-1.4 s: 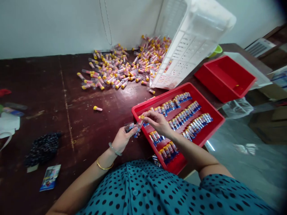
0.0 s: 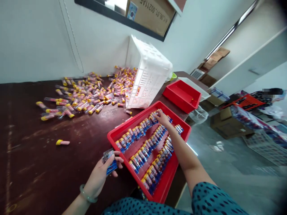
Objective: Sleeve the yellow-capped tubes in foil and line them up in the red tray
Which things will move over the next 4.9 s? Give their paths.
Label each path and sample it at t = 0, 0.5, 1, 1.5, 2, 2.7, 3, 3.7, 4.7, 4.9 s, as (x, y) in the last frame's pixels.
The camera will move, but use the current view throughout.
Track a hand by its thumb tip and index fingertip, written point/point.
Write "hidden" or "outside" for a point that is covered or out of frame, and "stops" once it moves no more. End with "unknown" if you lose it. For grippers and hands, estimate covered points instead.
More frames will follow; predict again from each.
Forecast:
stack of blue foil sleeves: (109, 160) (99, 159) (79, 165) (87, 168) (97, 164) (111, 160) (114, 156) (101, 166) (90, 165) (82, 164)
yellow-capped pink tube: (128, 112) (126, 112) (94, 146) (107, 137) (112, 147) (120, 157) (124, 151) (153, 116) hidden hidden
blue foil sleeve: hidden hidden (91, 163) (102, 160) (110, 159) (118, 166) (123, 160) (155, 120) hidden hidden
left hand: (117, 154)/(119, 153) (108, 156)/(110, 152) (92, 158)/(93, 158) (103, 164)/(98, 170) (111, 162)/(109, 165) (122, 156)/(123, 158) (122, 154)/(124, 152) (109, 158)/(113, 158) (100, 157)/(102, 160) (90, 159)/(92, 156)
right hand: (154, 115)/(155, 112) (126, 112)/(127, 113) (96, 147)/(94, 148) (112, 135)/(109, 130) (116, 141)/(113, 137) (121, 159)/(122, 156) (126, 150)/(125, 145) (152, 111)/(151, 110) (122, 113)/(123, 111) (118, 118)/(120, 117)

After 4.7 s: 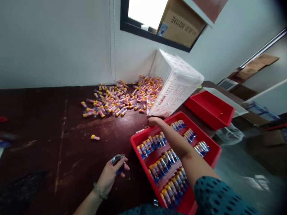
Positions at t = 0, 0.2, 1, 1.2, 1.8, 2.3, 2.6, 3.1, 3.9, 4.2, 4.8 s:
stack of blue foil sleeves: (118, 162) (112, 160) (119, 166) (120, 173) (116, 161) (118, 163) (117, 161) (115, 159) (116, 162) (118, 163) (132, 159)
yellow-capped pink tube: hidden (143, 123) hidden hidden hidden (131, 147) (130, 152) (131, 148) (139, 145) (135, 152) (144, 162)
blue foil sleeve: hidden hidden hidden hidden hidden hidden hidden (127, 162) (128, 161) (130, 162) (141, 170)
left hand: (127, 157)/(127, 160) (119, 156)/(119, 155) (130, 167)/(130, 169) (125, 172)/(129, 172) (72, 163)/(70, 156) (127, 166)/(130, 166) (127, 162)/(128, 159) (127, 159)/(125, 157) (130, 167)/(124, 168) (132, 168)/(126, 168) (142, 161)/(141, 160)
right hand: (144, 118)/(145, 117) (141, 122)/(142, 122) (121, 164)/(121, 159) (118, 165)/(120, 165) (116, 155)/(119, 156) (134, 147)/(130, 151) (129, 159)/(130, 159) (128, 154)/(129, 155) (143, 139)/(140, 136) (139, 144)/(137, 142) (144, 168)/(144, 159)

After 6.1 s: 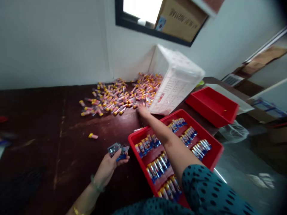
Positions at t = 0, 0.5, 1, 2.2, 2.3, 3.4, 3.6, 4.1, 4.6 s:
stack of blue foil sleeves: (117, 151) (105, 151) (114, 158) (119, 163) (121, 161) (128, 156) (124, 158) (118, 158) (105, 158)
yellow-capped pink tube: (139, 109) (122, 141) (136, 135) (134, 152) (135, 154) (185, 118) (178, 121) hidden hidden
blue foil sleeve: hidden (116, 151) (125, 160) (129, 164) (131, 163) hidden hidden hidden hidden
left hand: (124, 149)/(125, 150) (116, 150)/(114, 147) (127, 162)/(122, 164) (130, 168)/(127, 170) (132, 167)/(131, 165) (136, 155)/(135, 151) (133, 156)/(132, 156) (124, 156)/(126, 155) (112, 155)/(114, 155)
right hand: (139, 108)/(136, 107) (118, 151)/(119, 149) (140, 131)/(137, 129) (137, 148)/(136, 144) (137, 150)/(137, 145) (181, 115)/(182, 111) (178, 116)/(178, 115) (170, 115)/(170, 117) (125, 126)/(125, 126)

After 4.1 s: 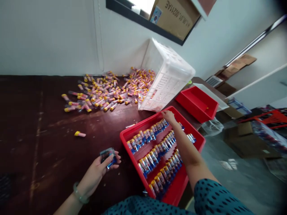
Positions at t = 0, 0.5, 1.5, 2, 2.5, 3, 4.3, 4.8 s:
stack of blue foil sleeves: (108, 157) (92, 158) (96, 161) (101, 161) (116, 161) (124, 156) (123, 148) (97, 159)
yellow-capped pink tube: hidden (116, 121) (118, 145) (122, 147) (128, 155) (132, 157) (159, 123) (169, 112)
blue foil sleeve: hidden hidden (110, 159) (115, 160) (125, 166) (130, 165) (159, 129) hidden
left hand: (114, 154)/(117, 153) (101, 154)/(103, 154) (111, 160)/(107, 159) (116, 162)/(114, 161) (126, 162)/(128, 157) (134, 157)/(133, 151) (131, 145)/(132, 143) (103, 155)/(105, 153)
right hand: (161, 113)/(160, 114) (115, 124)/(115, 123) (123, 139)/(121, 135) (126, 140)/(123, 137) (130, 151)/(130, 151) (133, 160)/(133, 157) (158, 121)/(157, 121) (164, 107)/(162, 106)

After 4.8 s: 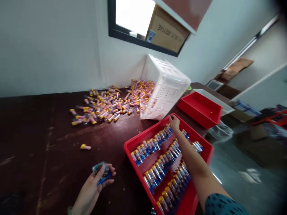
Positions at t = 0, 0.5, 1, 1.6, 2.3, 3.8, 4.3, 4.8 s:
stack of blue foil sleeves: (102, 172) (74, 185) (79, 182) (84, 191) (103, 179) (130, 165) (115, 169) (95, 168)
yellow-capped pink tube: hidden (111, 121) (98, 163) (113, 158) (116, 172) (139, 157) (173, 125) hidden
blue foil sleeve: hidden hidden (93, 180) (102, 188) (114, 184) (139, 167) (174, 129) hidden
left hand: (108, 167)/(110, 165) (86, 173)/(90, 175) (94, 177)/(93, 171) (101, 191)/(96, 193) (115, 179)/(117, 173) (138, 165)/(139, 160) (123, 165)/(123, 162) (104, 164)/(105, 164)
right hand: (165, 115)/(164, 114) (113, 122)/(110, 120) (95, 173)/(97, 174) (117, 151)/(116, 148) (115, 177)/(118, 170) (138, 173)/(138, 148) (174, 119)/(174, 118) (128, 114)/(127, 112)

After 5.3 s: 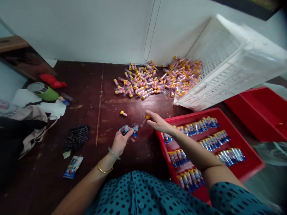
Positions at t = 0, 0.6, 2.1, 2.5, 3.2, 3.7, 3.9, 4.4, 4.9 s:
stack of blue foil sleeves: (125, 130) (130, 137) (154, 137) (144, 135) (127, 132) (131, 134) (139, 139) (145, 143) (157, 143)
yellow-capped pink tube: (145, 120) (154, 125) (197, 121) (223, 115) hidden hidden hidden hidden hidden
yellow-capped pink tube: hidden hidden hidden hidden hidden (151, 125) (155, 129) (167, 128) (176, 137)
blue foil sleeve: (135, 131) (141, 138) (195, 127) hidden hidden hidden hidden hidden hidden
blue foil sleeve: hidden hidden hidden hidden hidden (138, 137) (146, 143) (154, 144) (165, 144)
left hand: (135, 130)/(134, 131) (143, 141)/(139, 141) (162, 135)/(162, 136) unknown
right hand: (146, 121)/(144, 120) (159, 124)/(156, 120) (200, 117)/(203, 112) (219, 108)/(220, 107) unknown

